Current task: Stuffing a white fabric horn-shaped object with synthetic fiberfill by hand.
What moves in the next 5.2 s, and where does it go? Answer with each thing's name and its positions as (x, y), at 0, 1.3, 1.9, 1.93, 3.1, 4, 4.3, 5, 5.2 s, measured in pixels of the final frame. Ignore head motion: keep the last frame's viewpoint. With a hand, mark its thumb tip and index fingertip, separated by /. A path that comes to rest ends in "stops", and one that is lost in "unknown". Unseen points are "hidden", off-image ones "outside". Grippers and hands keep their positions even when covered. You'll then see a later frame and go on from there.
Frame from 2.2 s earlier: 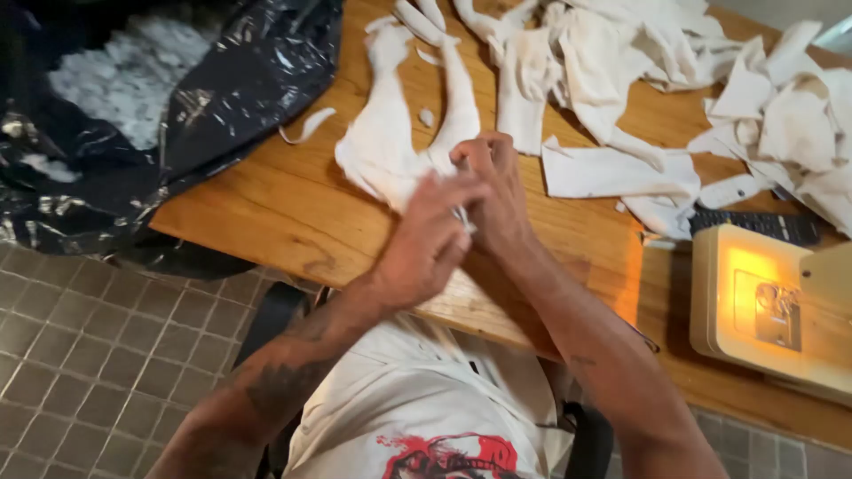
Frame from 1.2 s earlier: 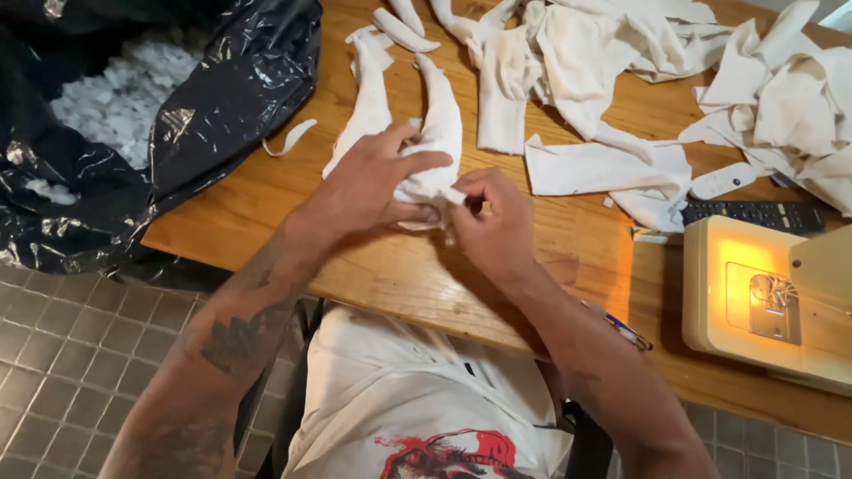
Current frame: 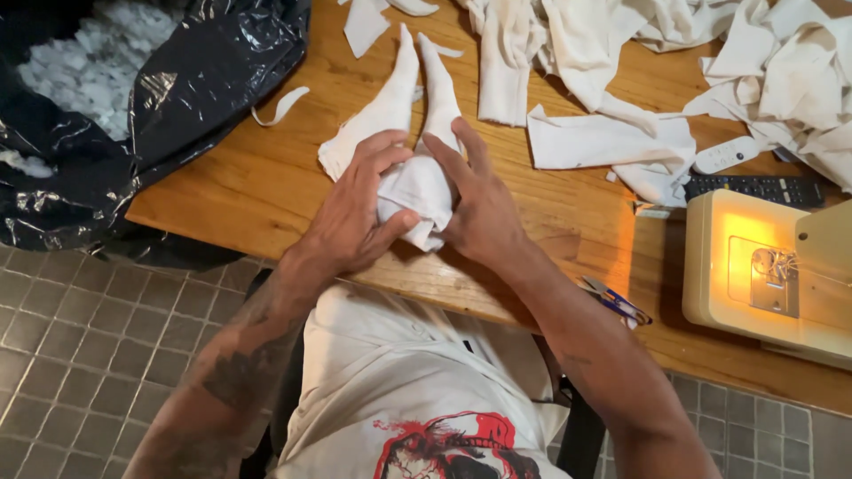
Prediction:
white two-horned fabric piece: (413, 173) (414, 147) (399, 145) (397, 144) (392, 137) (392, 133) (388, 122) (404, 135) (404, 141)
left hand: (415, 217)/(408, 151) (434, 197)/(430, 193) (441, 202)/(439, 201) (441, 200)/(438, 196) (444, 193)/(446, 197) (448, 204)/(442, 201) (443, 189)/(433, 180) (447, 201)/(431, 157) (443, 201)/(427, 156)
right hand: (418, 219)/(425, 139) (455, 201)/(435, 152) (439, 142)/(446, 156) (436, 149)/(442, 152) (421, 137)/(438, 130) (436, 165)/(427, 147) (426, 176)/(427, 128) (448, 157)/(433, 137) (443, 186)/(429, 127)

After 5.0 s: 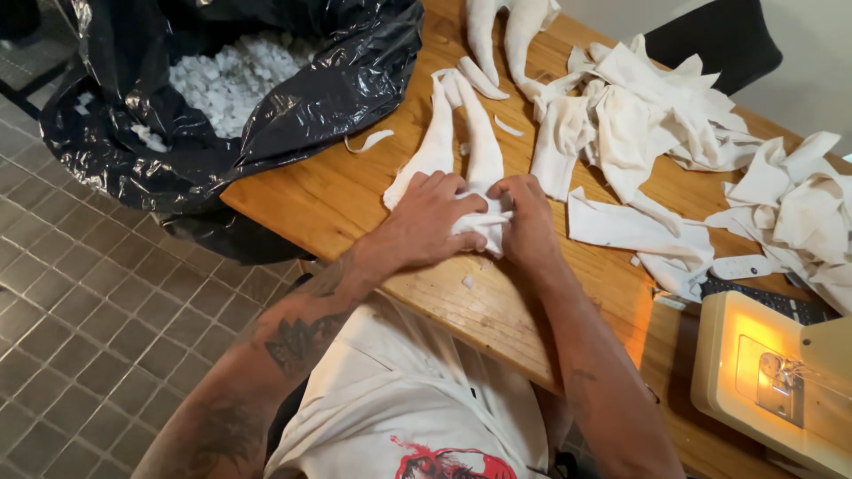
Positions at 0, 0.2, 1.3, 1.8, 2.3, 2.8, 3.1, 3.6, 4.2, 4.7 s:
white two-horned fabric piece: (466, 186) (465, 191) (467, 199) (462, 198) (451, 168) (460, 167) (482, 200) (490, 203) stops
left hand: (492, 247)/(484, 210) (489, 247)/(481, 208) (475, 262)/(476, 207) (486, 259)/(483, 204) (466, 212)/(470, 187) (462, 203)/(473, 167) (468, 224)/(498, 198) (472, 227)/(505, 193) (485, 235)/(506, 221) (487, 218)/(508, 199)
right hand: (497, 214)/(490, 193) (488, 236)/(488, 185) (502, 229)/(488, 190) (498, 222)/(486, 197) (486, 219)/(483, 190) (480, 233)/(490, 214) (514, 159)/(511, 141) (542, 136)/(511, 152) (580, 126)/(552, 137) (517, 156)/(506, 169)

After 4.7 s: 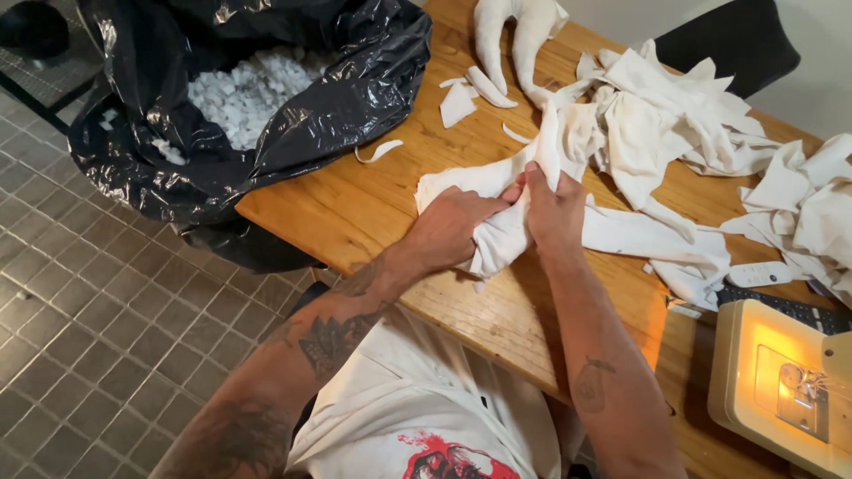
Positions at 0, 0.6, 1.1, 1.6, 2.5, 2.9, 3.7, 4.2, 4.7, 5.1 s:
white two-horned fabric piece: (501, 216) (502, 216) (501, 212) (499, 204) (498, 208) (495, 204) (477, 173) (475, 178) (487, 178) (490, 175)
left hand: (495, 226)/(517, 207) (496, 223)/(514, 207) (501, 217)/(510, 200) (492, 215)/(493, 207) (500, 241)/(515, 179) (506, 222)/(520, 180) (487, 213)/(501, 158) (490, 232)/(522, 206) (502, 212)/(500, 215) (507, 209)/(507, 206)
right hand: (524, 165)/(514, 177) (544, 151)/(511, 156) (531, 165)/(505, 164) (513, 172)/(499, 168) (532, 163)/(503, 153) (523, 166)/(494, 159) (487, 246)/(511, 230) (499, 249)/(509, 237) (491, 261)/(511, 254) (497, 253)/(517, 249)

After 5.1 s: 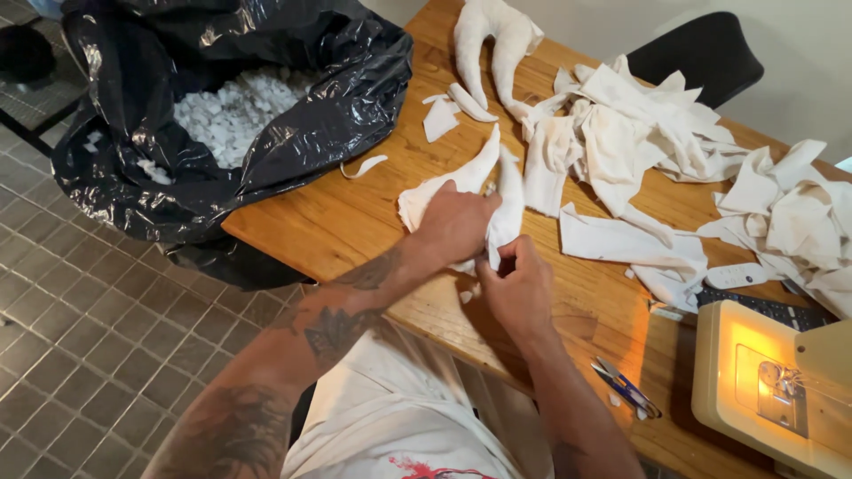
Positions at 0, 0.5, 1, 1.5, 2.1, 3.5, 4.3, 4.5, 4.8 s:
white two-horned fabric piece: (473, 186) (476, 196) (485, 208) (467, 219) (467, 221) (445, 204) stops
left hand: (491, 218)/(490, 216) (485, 230)/(522, 217) (473, 245)/(503, 213) (457, 259)/(440, 258) (489, 294)/(465, 277) (482, 292)/(502, 265) (439, 254)/(420, 259) (435, 258)/(423, 264) (447, 270)/(436, 274)
right hand: (482, 262)/(502, 257) (480, 268)/(499, 262) (499, 260)/(514, 256) (477, 265)/(484, 228) (501, 232)/(501, 220) (453, 274)/(466, 217) (448, 238)/(437, 218) (447, 226)/(441, 220) (438, 214)/(445, 223)

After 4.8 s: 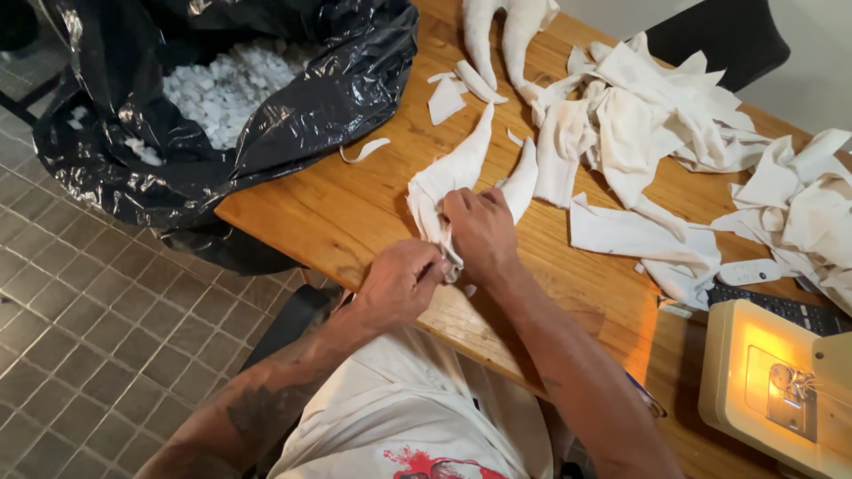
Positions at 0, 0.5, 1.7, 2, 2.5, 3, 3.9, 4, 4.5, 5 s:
white two-horned fabric piece: (450, 193) (443, 188) (443, 181) (446, 184) (450, 188) (444, 191) (457, 197) (455, 197) (451, 219) (446, 200)
left hand: (452, 265)/(440, 269) (436, 244)/(429, 247) (431, 237)/(424, 244) (437, 244)/(432, 248) (437, 245)/(430, 250) (448, 250)/(441, 256) (423, 197)/(438, 170) (429, 196)/(436, 174) (386, 204)/(390, 197) (492, 250)/(493, 247)
right hand: (443, 205)/(450, 214) (447, 227)/(438, 202) (439, 211)/(444, 200) (449, 208)/(450, 198) (452, 205)/(447, 194) (455, 212)/(439, 197) (454, 215)/(453, 192) (452, 217)/(453, 191) (500, 246)/(512, 220) (455, 300)/(492, 280)

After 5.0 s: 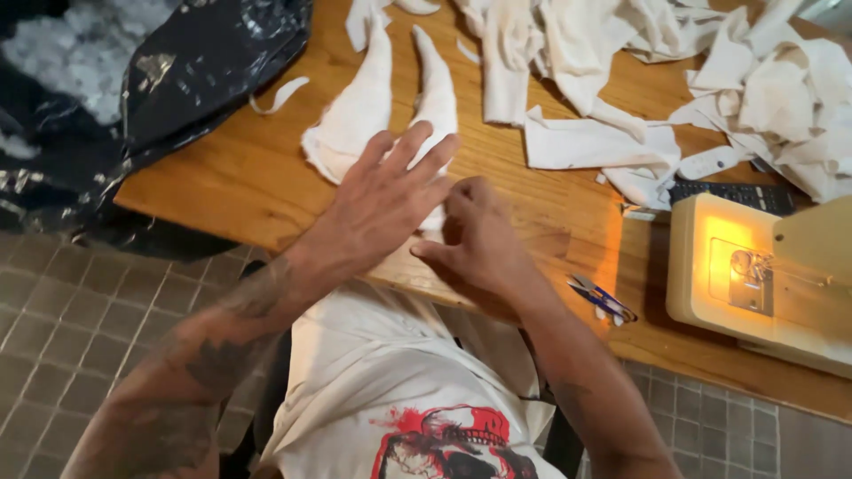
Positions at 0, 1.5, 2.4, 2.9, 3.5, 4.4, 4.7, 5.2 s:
white two-horned fabric piece: (379, 140) (397, 147) (378, 145) (384, 146) (377, 147) (401, 180) (403, 174) (424, 185)
small clump of white fiberfill: (16, 146) (16, 146) (16, 146) (16, 146) (16, 146) outside (51, 166) (99, 8)
left hand: (440, 188)/(441, 185) (410, 200)/(395, 200) (407, 220)/(394, 218) (415, 211)/(408, 216) (415, 217)/(415, 223) (46, 153)/(5, 147) (96, 180)/(80, 171) (122, 15)/(127, 21)
right hand: (412, 249)/(448, 219) (459, 223)/(454, 214) (460, 241)/(458, 239) (416, 189)/(423, 141) (428, 197)/(431, 152) (461, 231)/(458, 204) (466, 235)/(459, 207) (484, 244)/(481, 227)

